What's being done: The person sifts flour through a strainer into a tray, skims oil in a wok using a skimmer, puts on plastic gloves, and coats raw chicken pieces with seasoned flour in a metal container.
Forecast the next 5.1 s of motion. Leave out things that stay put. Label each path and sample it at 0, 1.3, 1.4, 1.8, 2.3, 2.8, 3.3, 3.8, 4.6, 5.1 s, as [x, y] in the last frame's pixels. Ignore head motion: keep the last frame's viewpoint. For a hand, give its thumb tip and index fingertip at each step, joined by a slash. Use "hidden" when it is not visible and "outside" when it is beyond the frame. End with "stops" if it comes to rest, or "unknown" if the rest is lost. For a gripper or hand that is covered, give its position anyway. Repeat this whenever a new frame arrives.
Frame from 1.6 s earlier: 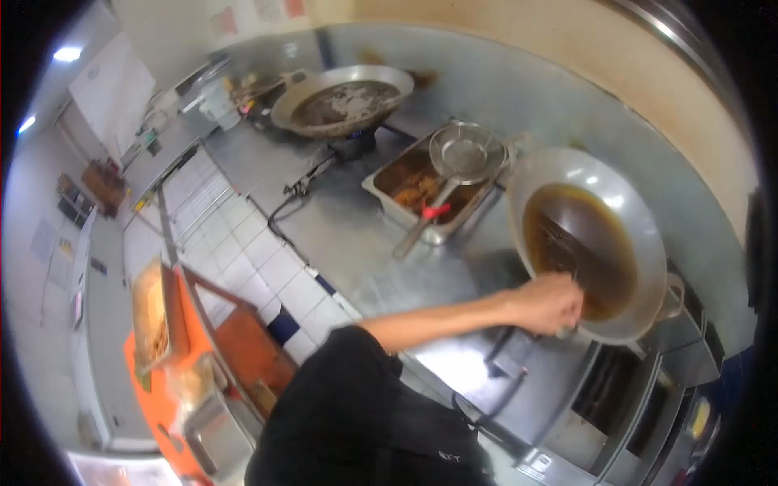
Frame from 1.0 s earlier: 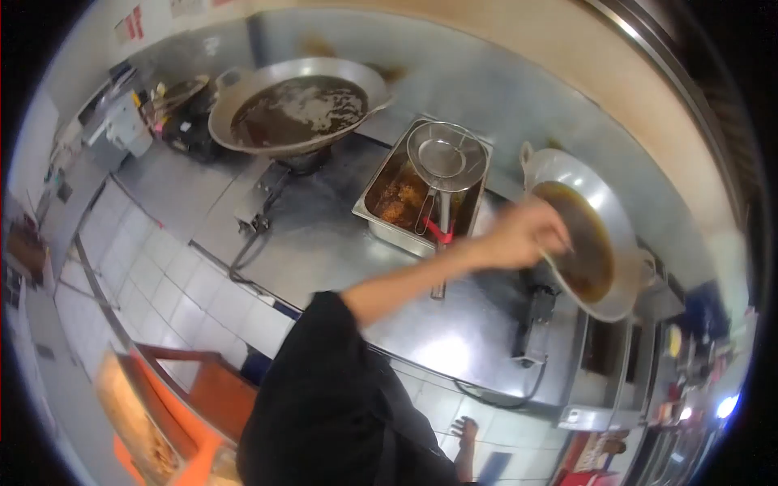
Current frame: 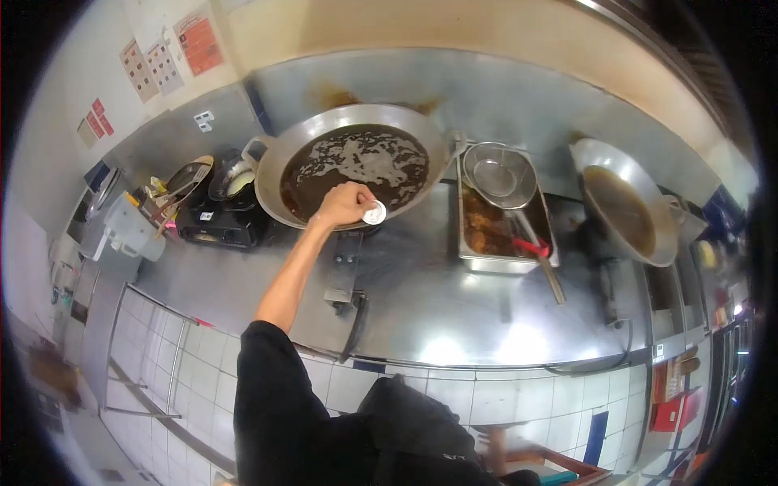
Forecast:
small mesh skimmer: [495, 179] [495, 179] [495, 179] [495, 189] [499, 175] [503, 181] [418, 109] [277, 149] [395, 167] [355, 131]
left hand: [372, 206]/[369, 200] [379, 279]/[391, 290] [448, 251]/[454, 261] [519, 221]/[507, 223] [508, 220]/[504, 214] [503, 227]/[500, 247] [371, 174]/[376, 177] [260, 191]/[259, 182] [349, 193]/[362, 190] [325, 171]/[333, 165]
right hand: [492, 424]/[487, 424] [497, 352]/[501, 351] [506, 312]/[508, 306] [569, 335]/[564, 318] [615, 301]/[610, 281] [571, 334]/[563, 330] [510, 379]/[504, 374] [487, 389]/[483, 391] [499, 384]/[493, 387] [506, 387]/[498, 390]

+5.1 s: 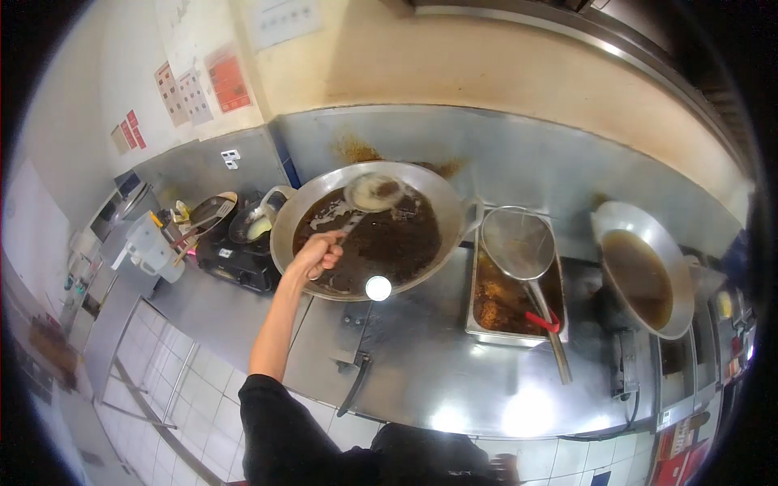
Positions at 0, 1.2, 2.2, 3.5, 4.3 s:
small mesh skimmer: [372, 196] [386, 237] [325, 248] [530, 318] [364, 183]
left hand: [334, 242]/[344, 234] [346, 270]/[360, 262] [306, 336]/[311, 323] [484, 367]/[488, 348] [322, 280]/[324, 254]
right hand: [502, 454]/[493, 456] [489, 455]/[483, 456] [483, 461]/[478, 462] outside [506, 462]/[500, 463]

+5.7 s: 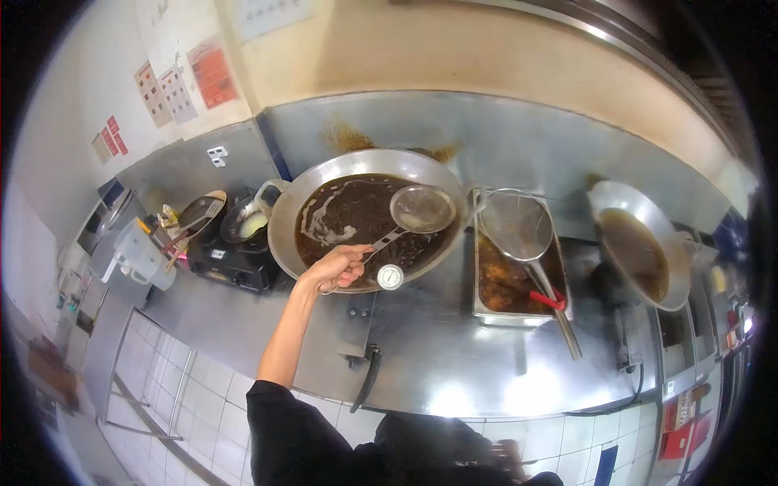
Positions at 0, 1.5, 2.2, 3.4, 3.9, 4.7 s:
small mesh skimmer: [419, 211] [418, 226] [373, 212] [542, 261] hidden hidden
left hand: [357, 259]/[372, 248] [360, 265]/[373, 256] [339, 312]/[342, 290] [487, 326]/[493, 301] [649, 393]/[654, 383] outside
right hand: [504, 439]/[496, 441] [507, 442]/[499, 444] [514, 448]/[507, 449] outside outside outside

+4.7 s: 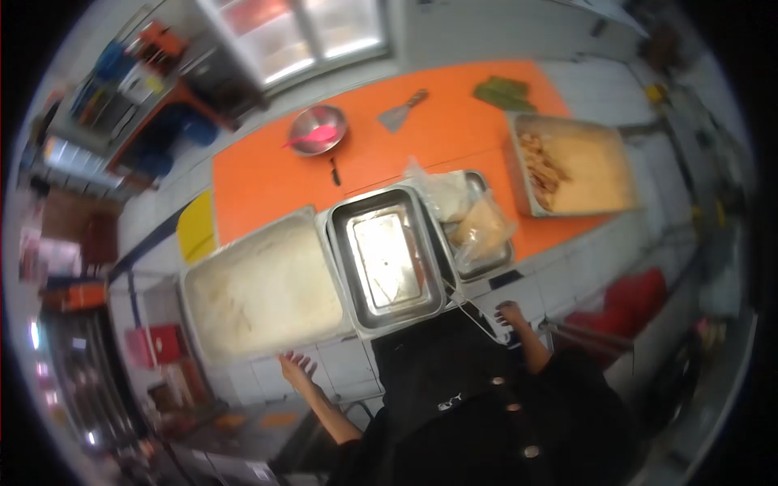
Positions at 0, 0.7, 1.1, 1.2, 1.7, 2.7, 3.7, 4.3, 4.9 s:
metal tray of white flour: [265, 292] [252, 253] [232, 207] [230, 202] stops
metal tray of seasoned flour and chicken: [574, 168] [574, 168] [574, 168] [574, 168] [578, 179] [529, 243] [281, 323] [268, 303] [270, 300]
left hand: [277, 355]/[290, 352] [226, 301]/[243, 302] [214, 255]/[229, 256] [216, 252]/[229, 251] [511, 149]/[496, 144] [385, 294]/[383, 271] [219, 388]/[222, 385] [185, 317]/[186, 326] [182, 314]/[179, 314]
right hand: [498, 306]/[496, 308] [471, 374]/[469, 376] [543, 321]/[540, 321] [574, 286]/[567, 288] [605, 218]/[606, 217] [657, 322]/[652, 309] [282, 371]/[287, 375] [418, 333]/[413, 341] [403, 327]/[403, 332]

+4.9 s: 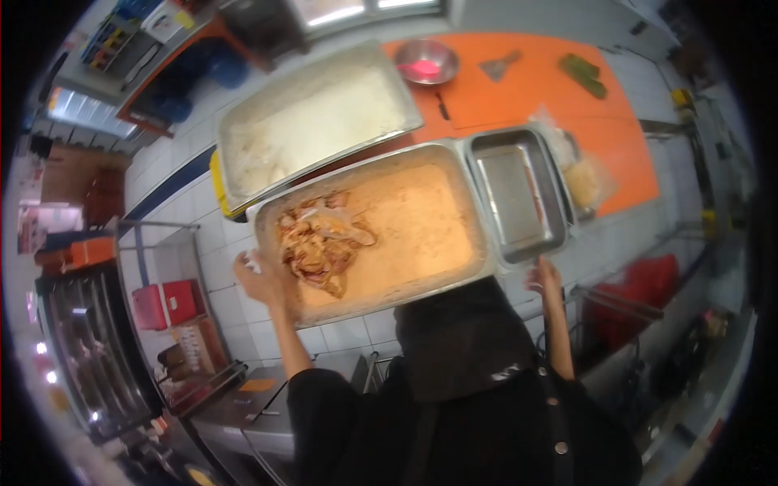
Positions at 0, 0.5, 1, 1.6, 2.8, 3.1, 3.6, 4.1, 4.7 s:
soiled crumpled plastic glove: [340, 225] [355, 229] [440, 235] [409, 278] [472, 266] [459, 270] [402, 261] [204, 279] [214, 231]
left hand: [262, 248]/[253, 248] [364, 223]/[362, 215] [415, 231]/[409, 231] [408, 273]/[408, 268] [462, 265]/[462, 260] [437, 275]/[431, 263] [365, 368]/[366, 370] [256, 354]/[262, 353] [203, 346]/[209, 350]
right hand: [543, 258]/[535, 265] [524, 245]/[527, 253] [469, 236]/[466, 220] [415, 271]/[408, 260] [480, 260]/[473, 256] [464, 259]/[461, 252] [412, 253]/[411, 247] [189, 276]/[195, 271] [214, 228]/[218, 228]

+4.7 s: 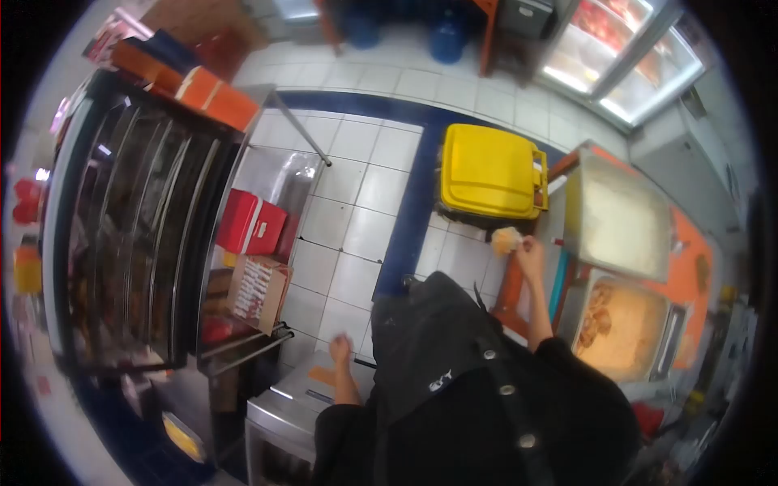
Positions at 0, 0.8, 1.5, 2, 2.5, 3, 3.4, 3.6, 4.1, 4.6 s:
soiled crumpled plastic glove: [506, 241] [476, 263] [489, 177] hidden hidden hidden hidden hidden hidden hidden
clean translucent plastic gloves: hidden hidden hidden [67, 109] [75, 114] [62, 120] [105, 115] [145, 130] [178, 153] [185, 148]
left hand: [344, 333]/[347, 340] [316, 98]/[318, 102] [341, 165]/[341, 170] [197, 103]/[199, 98] [59, 142]/[56, 143] [44, 132]/[42, 138] [98, 133]/[97, 137] [149, 136]/[139, 143] [174, 151]/[173, 156] [181, 153]/[182, 154]
right hand: [519, 243]/[520, 244] [490, 275]/[490, 280] [486, 197]/[482, 200] [353, 148]/[354, 149] [279, 85]/[280, 87] [215, 30]/[215, 33] [125, 119]/[119, 120] [144, 140]/[150, 144] [171, 151]/[174, 149] [184, 145]/[187, 146]

